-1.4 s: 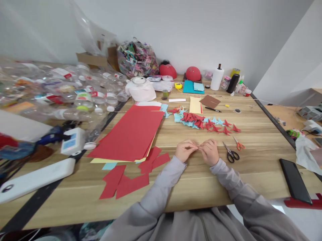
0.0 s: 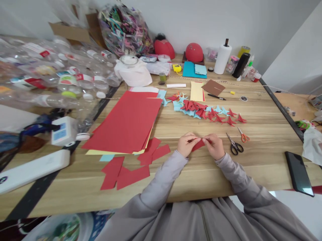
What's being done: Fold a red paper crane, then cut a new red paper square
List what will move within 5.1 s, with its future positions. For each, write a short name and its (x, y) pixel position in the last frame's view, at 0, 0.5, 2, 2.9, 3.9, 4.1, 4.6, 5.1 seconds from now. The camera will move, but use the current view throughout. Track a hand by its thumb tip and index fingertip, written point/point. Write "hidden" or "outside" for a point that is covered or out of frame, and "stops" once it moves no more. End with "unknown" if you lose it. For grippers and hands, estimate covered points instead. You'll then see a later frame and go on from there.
small folded red paper: (198, 145) (198, 146) (199, 145) (200, 145) (205, 140) (204, 139) (199, 146) (201, 146)
left hand: (201, 139)/(200, 141) (200, 136)/(197, 143) (201, 138)/(199, 138) (201, 139)/(200, 137) stops
right hand: (203, 139)/(201, 141) (201, 140)/(201, 142) (199, 142)/(201, 143) (200, 141)/(201, 143) (206, 137)/(208, 136) (205, 137)/(205, 136) (202, 142)/(201, 141) (204, 139)/(203, 142)

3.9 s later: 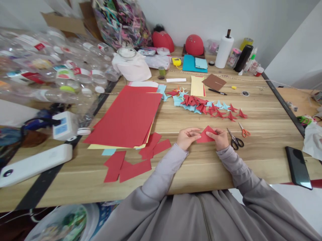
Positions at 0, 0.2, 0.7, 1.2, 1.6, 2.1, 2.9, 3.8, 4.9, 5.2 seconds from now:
small folded red paper: (206, 135) (205, 134) (200, 141) (201, 141) (200, 143) (200, 144) (202, 146) (207, 142) (210, 140) (211, 139)
left hand: (203, 137)/(200, 131) (201, 135)/(199, 129) (200, 133)/(199, 131) (202, 136)/(201, 130) (204, 138)/(202, 133) (203, 138)/(203, 134) (204, 143)/(205, 137) (204, 139)/(203, 135) (205, 139)/(204, 139) (205, 138)/(204, 138)
right hand: (206, 132)/(208, 132) (205, 132)/(206, 132) (202, 137)/(202, 136) (204, 134)/(204, 137) (203, 137)/(205, 140) (203, 138)/(205, 141) (203, 140)/(204, 142) (204, 139)/(205, 134) stops

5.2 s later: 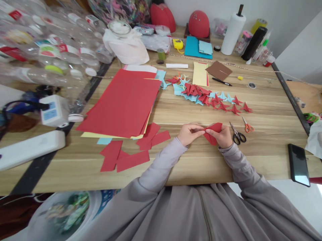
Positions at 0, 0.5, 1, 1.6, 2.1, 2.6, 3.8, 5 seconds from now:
right hand: (205, 131)/(206, 129) (205, 131)/(207, 130) (205, 131)/(207, 129) (206, 131)/(206, 128) (206, 131)/(207, 130) (205, 130)/(208, 132) (206, 133)/(210, 136) (205, 134)/(208, 137)

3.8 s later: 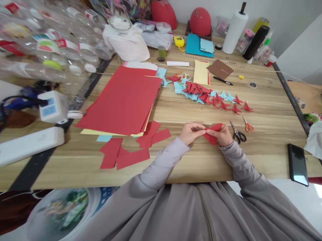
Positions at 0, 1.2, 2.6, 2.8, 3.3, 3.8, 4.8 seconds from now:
small folded red paper: (212, 133) (211, 133) (213, 133) (212, 133) (212, 133) (202, 136) (201, 137)
left hand: (208, 132)/(206, 130) (207, 129)/(205, 131) (208, 129)/(206, 132) (208, 130)/(205, 133) (206, 128)/(204, 130) (202, 125)/(200, 127) (205, 126)/(204, 128)
right hand: (206, 131)/(210, 135) (205, 132)/(208, 135) (207, 129)/(211, 134) (207, 129)/(210, 132) (209, 126)/(210, 129) (206, 130)/(205, 130) (202, 132)/(206, 134)

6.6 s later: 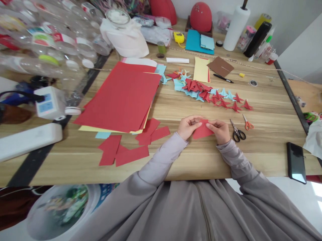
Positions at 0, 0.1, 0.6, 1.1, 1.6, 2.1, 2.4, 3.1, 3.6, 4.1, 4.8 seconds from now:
small folded red paper: (203, 130) (204, 131) (204, 131) (207, 119) (208, 119) (208, 119) (208, 120) (208, 121) (203, 127) (203, 121) (200, 120)
left hand: (204, 124)/(203, 120) (204, 125)/(204, 120) (204, 125)/(201, 122) (203, 121)/(200, 121) (205, 123)/(203, 128) (204, 122)/(202, 129) (205, 125)/(204, 130) (206, 126)/(203, 133) (205, 139)/(203, 139) (206, 131)/(206, 132) (208, 132)/(205, 130)
right hand: (206, 125)/(208, 125) (207, 124)/(208, 123) (206, 126)/(208, 122) (206, 125)/(211, 116) (206, 125)/(210, 116) (205, 127)/(210, 117) (205, 127)/(209, 116) (205, 129)/(208, 118) (202, 136)/(203, 121) (209, 123)/(208, 126) (206, 127)/(208, 126)

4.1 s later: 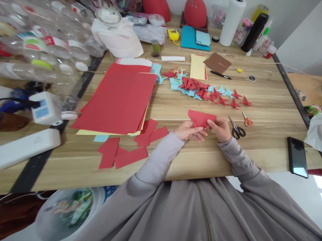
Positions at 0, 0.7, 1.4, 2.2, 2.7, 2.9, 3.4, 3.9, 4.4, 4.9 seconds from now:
left hand: (205, 129)/(205, 130) (206, 130)/(204, 128) (208, 127)/(204, 129) (208, 127)/(204, 129) (207, 128)/(204, 128) (207, 128)/(204, 128) (207, 127)/(204, 128) (210, 131)/(205, 133) (212, 133)/(207, 134) (209, 130)/(205, 132)
right hand: (208, 121)/(207, 124) (204, 125)/(207, 125) (202, 127)/(205, 125) (204, 125)/(206, 124) (204, 123)/(205, 125) (202, 124)/(205, 126) (208, 119)/(206, 126) (203, 125)/(206, 128) (206, 121)/(207, 127) (204, 123)/(205, 136)

